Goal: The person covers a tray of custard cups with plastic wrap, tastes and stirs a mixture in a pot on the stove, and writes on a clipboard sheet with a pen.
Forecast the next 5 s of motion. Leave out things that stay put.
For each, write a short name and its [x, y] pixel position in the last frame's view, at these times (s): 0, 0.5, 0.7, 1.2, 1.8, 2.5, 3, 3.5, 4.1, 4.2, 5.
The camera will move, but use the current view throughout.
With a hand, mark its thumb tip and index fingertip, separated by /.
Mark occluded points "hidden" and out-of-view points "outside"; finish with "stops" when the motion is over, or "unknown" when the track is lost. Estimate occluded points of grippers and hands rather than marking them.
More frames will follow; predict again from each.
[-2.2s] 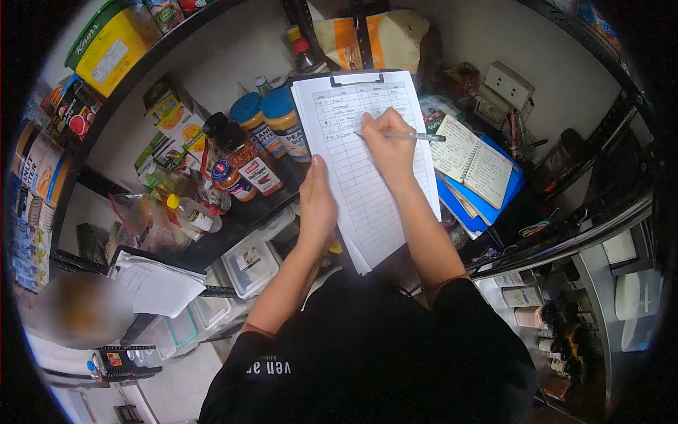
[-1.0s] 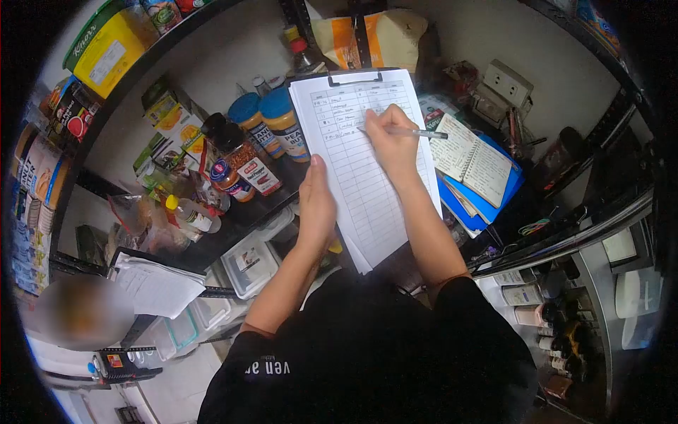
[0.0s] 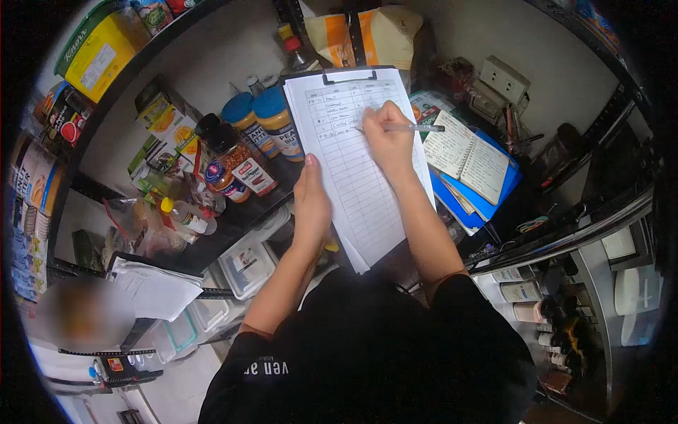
clear ballpoint pen: [398, 127] [403, 128] [404, 130] [404, 129] [403, 127] [404, 128] [406, 127] [420, 125] [411, 131] stops

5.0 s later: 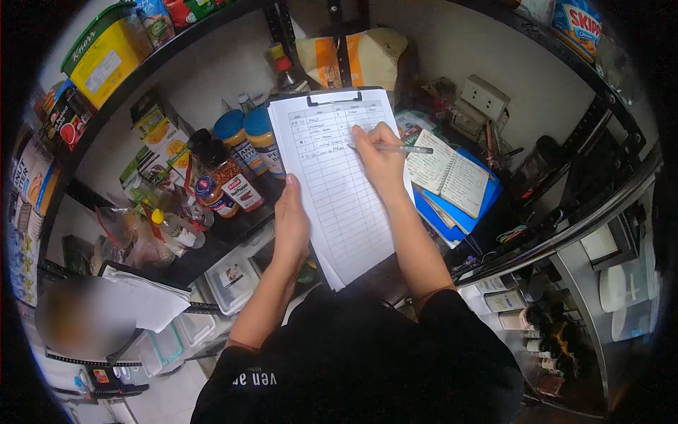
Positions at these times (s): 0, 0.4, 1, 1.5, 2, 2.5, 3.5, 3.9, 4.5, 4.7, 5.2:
clear ballpoint pen: [390, 148] [390, 148] [403, 142] [426, 140] [360, 158] [359, 159] [382, 152] [372, 160] stops
right hand: [355, 133]/[368, 150] [354, 132]/[367, 149] [368, 124]/[380, 139] [395, 115]/[407, 135] [317, 148]/[335, 161] [321, 147]/[335, 162] [344, 139]/[358, 155] [335, 144]/[349, 160] stops

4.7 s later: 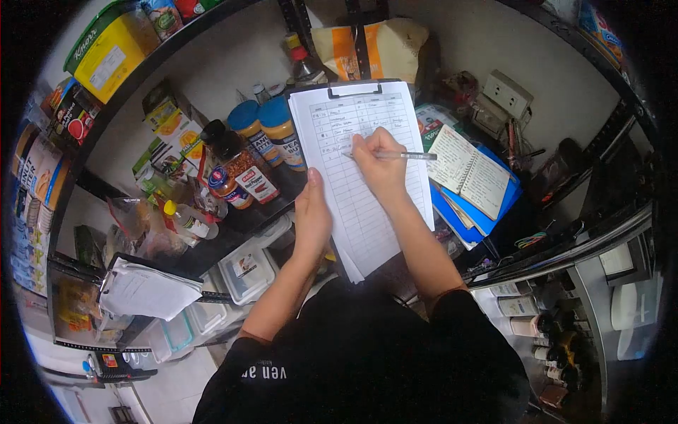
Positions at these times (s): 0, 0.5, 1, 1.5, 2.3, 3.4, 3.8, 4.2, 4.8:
clear ballpoint pen: [390, 155] [391, 153] [393, 153] [394, 152] [406, 150] [401, 149] [401, 150] [403, 150] [419, 149]
right hand: [354, 138]/[367, 155] [355, 137]/[368, 152] [357, 137]/[369, 153] [357, 137]/[370, 153] [367, 133]/[379, 150] [367, 134]/[379, 149] [368, 134]/[380, 150] [370, 133]/[382, 149] [384, 131]/[393, 147]

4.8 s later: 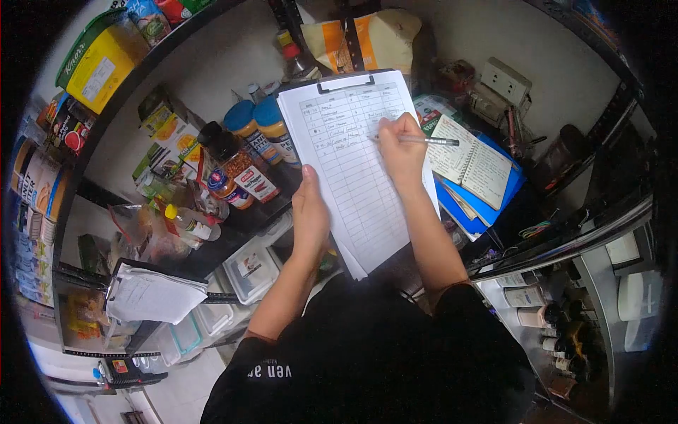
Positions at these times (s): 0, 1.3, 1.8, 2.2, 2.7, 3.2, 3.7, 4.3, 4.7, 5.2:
clear ballpoint pen: [415, 140] [415, 136] [416, 136] [414, 136] [413, 135] [414, 135] [386, 156] [393, 147] [392, 154] [392, 155]
left hand: [307, 165]/[332, 164] [307, 165]/[323, 168] [301, 162]/[317, 164] [302, 161]/[318, 162] unknown
right hand: [378, 123]/[389, 139] [384, 117]/[398, 135] [386, 117]/[399, 136] [384, 117]/[396, 135] [383, 117]/[395, 134] [380, 118]/[393, 134] [345, 140]/[359, 154] [352, 132]/[368, 150] [353, 137]/[370, 154] [353, 138]/[368, 154]

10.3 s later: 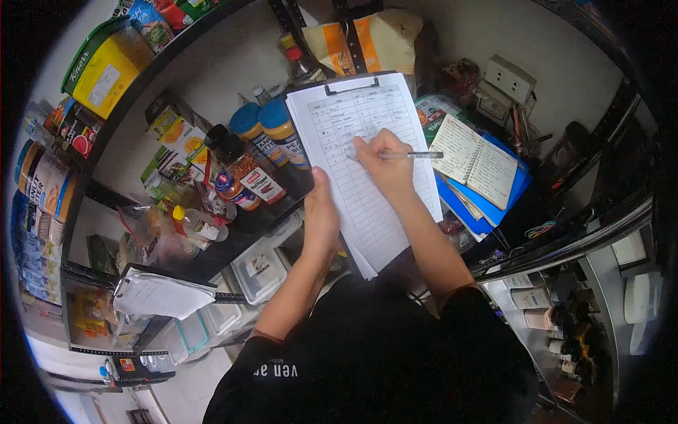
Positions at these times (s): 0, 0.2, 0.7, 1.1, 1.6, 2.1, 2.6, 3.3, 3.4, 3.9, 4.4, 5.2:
right hand: [357, 142]/[372, 156] [357, 141]/[372, 157] [362, 138]/[377, 155] [362, 141]/[377, 155] [367, 137]/[380, 154] [364, 140]/[379, 156] [367, 138]/[380, 155] [367, 136]/[382, 153] [366, 136]/[381, 153] [369, 137]/[383, 153] stops

